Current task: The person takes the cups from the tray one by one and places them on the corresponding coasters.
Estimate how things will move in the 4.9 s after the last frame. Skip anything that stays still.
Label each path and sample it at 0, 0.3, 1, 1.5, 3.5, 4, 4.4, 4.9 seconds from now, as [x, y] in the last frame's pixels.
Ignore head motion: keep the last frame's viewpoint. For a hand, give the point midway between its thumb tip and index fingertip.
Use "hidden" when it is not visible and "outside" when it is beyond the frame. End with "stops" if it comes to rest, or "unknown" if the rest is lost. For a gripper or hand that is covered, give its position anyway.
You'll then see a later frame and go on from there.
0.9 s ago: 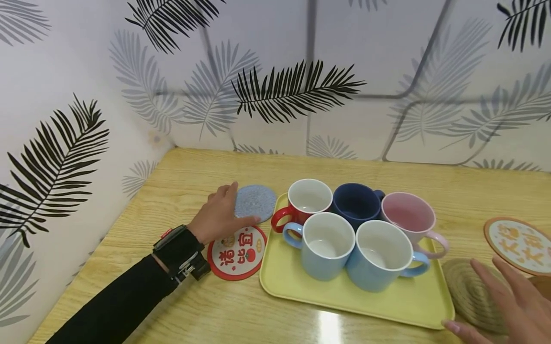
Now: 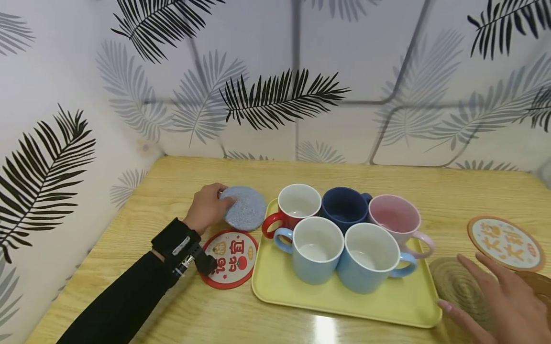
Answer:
light blue woven coaster: [243, 207] [249, 182] [377, 257] [487, 216] [472, 242] stops
left hand: [238, 192] [239, 175] [339, 243] [260, 212] [227, 219] unknown
right hand: [437, 267] [445, 252] [395, 252] [486, 217] unknown

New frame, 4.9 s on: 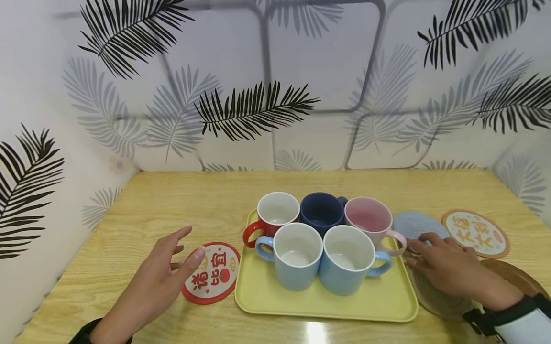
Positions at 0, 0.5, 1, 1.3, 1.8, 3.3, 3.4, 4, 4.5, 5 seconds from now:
red-rimmed printed coaster: [211, 272] [211, 272] [210, 273] [211, 273] [209, 228] [439, 218] [438, 220] [389, 242] [375, 248] [373, 251]
yellow tray: [324, 283] [324, 283] [324, 283] [324, 283] [324, 283] [321, 283] [313, 283] [268, 283] stops
left hand: [206, 232] [207, 231] [207, 260] [205, 259] [192, 228] [243, 248] [237, 248] [200, 254] [194, 252] [194, 251]
right hand: [396, 245] [398, 245] [408, 228] [409, 221] [389, 230] [452, 213] [448, 214] [393, 225] [376, 227] [365, 227]

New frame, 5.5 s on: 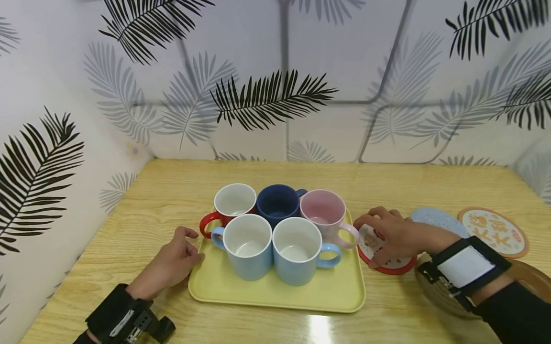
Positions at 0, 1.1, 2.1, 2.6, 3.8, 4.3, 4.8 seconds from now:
left hand: [208, 240] [211, 243] [213, 242] [215, 240] [222, 213] [227, 216] [239, 222]
right hand: [354, 242] [406, 256] [413, 249] [405, 245] [380, 232] [392, 235] [388, 241]

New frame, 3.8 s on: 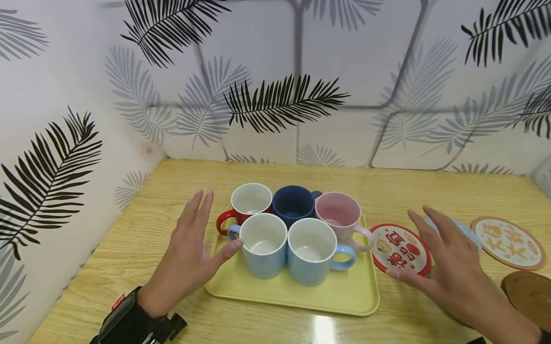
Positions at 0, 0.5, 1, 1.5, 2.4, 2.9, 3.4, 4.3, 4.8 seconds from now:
red mug with white interior: [251, 205] [251, 205] [251, 205] [251, 205] [251, 205] [251, 205] [251, 205] [250, 205] [239, 200]
left hand: [232, 213] [237, 216] [249, 223] [255, 243] [257, 243] [258, 239] [233, 208] [233, 215] [223, 212]
right hand: [390, 237] [402, 241] [399, 247] [395, 246] [396, 246] [395, 245] [394, 246] stops

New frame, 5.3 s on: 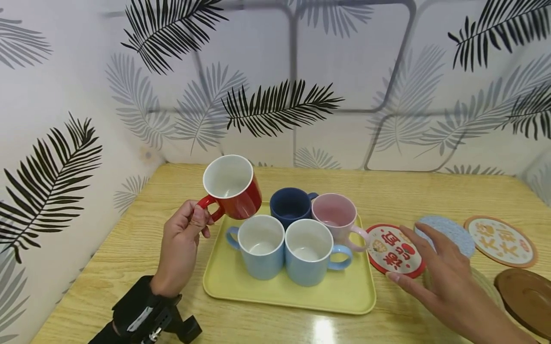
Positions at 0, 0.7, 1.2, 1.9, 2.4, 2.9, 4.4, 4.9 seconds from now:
red mug with white interior: [232, 187] [313, 233] [390, 268] [403, 285] [404, 242] [395, 235] stops
light blue mug: [262, 247] [262, 247] [262, 247] [262, 247] [262, 247] [262, 247] [257, 242] [236, 210]
left hand: [213, 209] [279, 252] [374, 308] [395, 333] [288, 261] [248, 236] [232, 237] [221, 227]
right hand: [385, 246] [370, 259] [386, 253] [391, 257] [391, 226] [384, 217] [389, 211] [382, 212]

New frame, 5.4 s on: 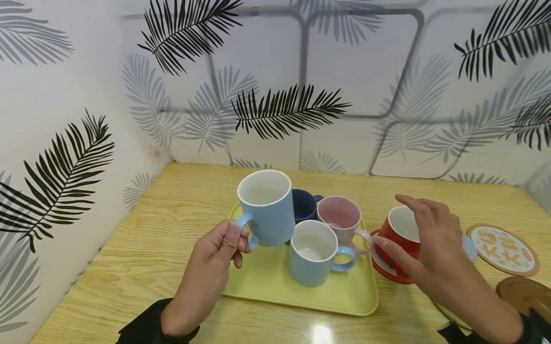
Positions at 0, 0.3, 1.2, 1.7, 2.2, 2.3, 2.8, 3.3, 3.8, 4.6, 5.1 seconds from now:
light blue mug: [267, 207] [272, 208] [258, 235] [264, 243] [268, 251] stops
navy blue mug: [304, 205] [304, 205] [304, 205] [304, 205] [304, 205] [304, 205] [301, 208] [300, 210] [302, 180] [353, 231] [433, 184]
left hand: [249, 227] [254, 228] [237, 246] [245, 254] [264, 208] [279, 201] [307, 199] [307, 206] [309, 175] [365, 211] [301, 198]
right hand: [381, 216] [382, 217] [358, 230] [332, 205] [329, 189] [335, 193] [359, 206] [359, 210] [363, 197] [388, 235] [463, 205]

